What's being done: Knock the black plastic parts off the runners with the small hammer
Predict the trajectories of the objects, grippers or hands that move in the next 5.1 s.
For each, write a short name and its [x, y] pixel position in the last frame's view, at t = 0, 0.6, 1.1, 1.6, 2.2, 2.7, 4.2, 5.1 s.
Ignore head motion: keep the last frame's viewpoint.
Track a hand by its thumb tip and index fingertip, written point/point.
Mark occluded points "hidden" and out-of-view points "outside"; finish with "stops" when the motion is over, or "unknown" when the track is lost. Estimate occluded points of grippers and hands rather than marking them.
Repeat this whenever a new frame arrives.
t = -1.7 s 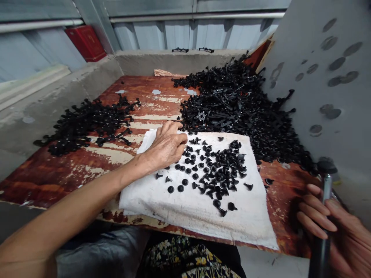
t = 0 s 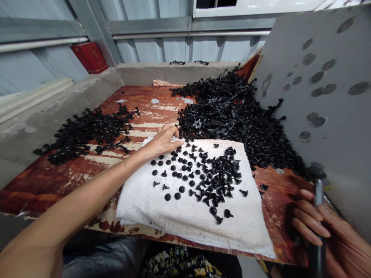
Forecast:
small hammer with yellow and black head: [318, 221] [317, 220] [317, 218] [324, 220] [338, 226] [360, 239] [347, 254] [326, 242]
black cross-shaped plastic runner: hidden hidden hidden [198, 124] [199, 105] [273, 142] [168, 224] [148, 222]
left hand: [182, 143]/[179, 140] [168, 152]/[172, 154] [166, 142]/[166, 144] [191, 129]/[194, 129] [203, 92]/[201, 92] [295, 122]/[268, 119] [193, 210]/[175, 216] [169, 205]/[153, 216]
right hand: [310, 203]/[306, 195] [309, 202]/[306, 196] [308, 202]/[306, 196] [310, 200]/[305, 194] [337, 204]/[312, 196] [368, 210]/[328, 193] [343, 226]/[330, 208] [311, 220]/[318, 209]

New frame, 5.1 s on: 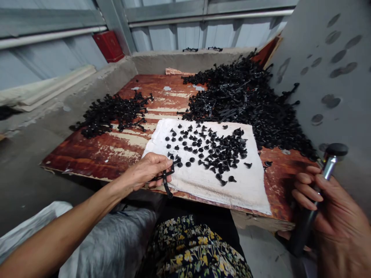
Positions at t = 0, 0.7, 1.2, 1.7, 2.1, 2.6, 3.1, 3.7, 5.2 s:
small hammer with yellow and black head: [315, 195] [316, 194] [314, 194] [310, 192] [312, 192] [312, 192] [313, 191] [312, 191] [209, 177]
left hand: [182, 163]/[169, 172] [183, 162]/[170, 171] [178, 163]/[167, 171] [178, 162]/[169, 171] [182, 163]/[168, 174] [182, 165]/[169, 175] [181, 163]/[169, 174] [179, 163]/[168, 174] [175, 164]/[168, 177]
right hand: [304, 177]/[314, 172] [307, 176]/[314, 170] [301, 177]/[309, 169] [297, 178]/[306, 168] [298, 178]/[308, 169] [298, 177]/[307, 168] [297, 178]/[307, 168] [294, 177]/[303, 167] [213, 179]/[190, 158]

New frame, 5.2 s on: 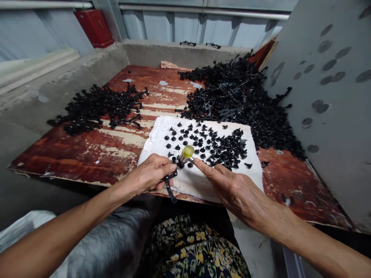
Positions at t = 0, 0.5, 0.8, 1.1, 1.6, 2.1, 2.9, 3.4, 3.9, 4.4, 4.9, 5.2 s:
small hammer with yellow and black head: [216, 179] [213, 179] [216, 180] [219, 178] [216, 180] [212, 185] [222, 175] [235, 180] [235, 184] stops
black cross-shaped plastic runner: [168, 177] [166, 178] [165, 177] [164, 174] [164, 174] [164, 173] [189, 176] [181, 164] stops
left hand: [178, 166]/[170, 179] [175, 166]/[172, 178] [174, 167]/[168, 179] [176, 167]/[167, 175] [176, 167]/[166, 174] [178, 168]/[166, 175] [187, 168]/[177, 168] [183, 160]/[177, 163] [184, 160]/[178, 164] [182, 158]/[177, 158] stops
right hand: [219, 181]/[195, 160] [221, 186]/[194, 162] [222, 186]/[197, 161] [225, 186]/[202, 160] [224, 189]/[200, 158] [221, 191]/[196, 164] [205, 165]/[209, 171] [222, 167]/[223, 172] [222, 171]/[223, 174] [228, 181]/[216, 160] [231, 181]/[217, 159] [228, 181]/[214, 159]

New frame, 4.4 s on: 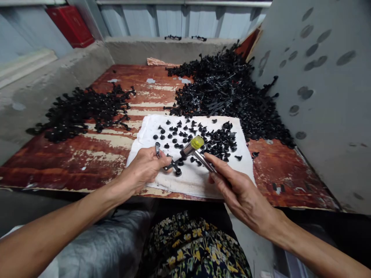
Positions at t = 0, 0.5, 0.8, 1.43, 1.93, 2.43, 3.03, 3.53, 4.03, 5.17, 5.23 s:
small hammer with yellow and black head: [220, 178] [224, 177] [222, 179] [219, 180] [214, 178] [222, 177] [231, 174] [233, 179] [232, 178] [220, 170] [226, 166]
black cross-shaped plastic runner: [170, 164] [170, 164] [169, 164] [171, 164] [170, 164] [170, 164] [174, 175] [177, 173] [177, 173] [175, 170] [176, 170]
left hand: [170, 157]/[164, 158] [172, 157]/[165, 159] [172, 157]/[166, 159] [172, 157]/[165, 158] [174, 157]/[168, 157] [174, 157]/[167, 159] [182, 165]/[174, 170] [187, 159]/[173, 167] [190, 160]/[173, 169] [182, 160]/[172, 168] [182, 160]/[172, 168]
right hand: [215, 176]/[204, 156] [219, 175]/[204, 154] [216, 176]/[201, 155] [215, 181]/[199, 158] [220, 182]/[197, 158] unknown

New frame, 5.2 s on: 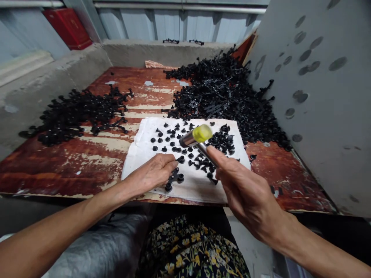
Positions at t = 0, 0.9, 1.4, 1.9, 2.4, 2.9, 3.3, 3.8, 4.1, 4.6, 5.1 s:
small hammer with yellow and black head: [223, 170] [216, 176] [211, 176] [202, 178] [198, 176] [194, 175] [203, 179] [203, 180] [202, 178] [200, 177] [195, 176]
black cross-shaped plastic runner: [173, 174] [172, 173] [184, 195] [169, 187] [138, 181] [141, 180] [146, 178] [146, 178] [146, 178] [142, 177] [141, 181]
left hand: [179, 164]/[169, 172] [178, 165]/[171, 172] [193, 182]/[178, 193] [169, 177]/[160, 195] [146, 169]/[138, 188] [150, 169]/[140, 190] [158, 167]/[147, 186] [158, 166]/[148, 184] [159, 168]/[147, 187] [157, 169]/[142, 182] [156, 179]/[145, 183]
right hand: [221, 176]/[202, 150] [223, 184]/[196, 155] [193, 172]/[198, 175] [188, 174]/[195, 181] [192, 177]/[180, 171] [188, 172]/[179, 159] [197, 176]/[190, 163] [198, 176]/[190, 165] [198, 175]/[190, 164] [195, 175]/[186, 162] [188, 172]/[181, 170]

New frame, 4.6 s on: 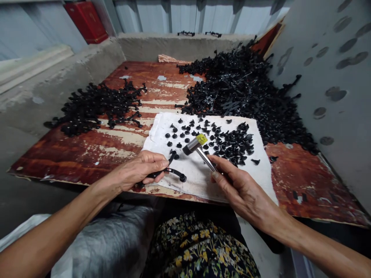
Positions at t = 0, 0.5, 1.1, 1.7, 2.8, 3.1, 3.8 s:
small hammer with yellow and black head: [219, 176] [215, 174] [216, 182] [217, 180] [217, 180] [217, 180] [214, 170]
left hand: [177, 164]/[160, 176] [176, 175]/[163, 177] [176, 161]/[164, 174] [179, 161]/[167, 172] [178, 161]/[164, 173] [177, 162]/[163, 173] [177, 164]/[157, 169]
right hand: [215, 173]/[204, 159] [208, 170]/[199, 167] [211, 177]/[198, 171] [215, 179]/[202, 176] [213, 177]/[201, 173] [213, 178]/[200, 174] [215, 175]/[194, 148]

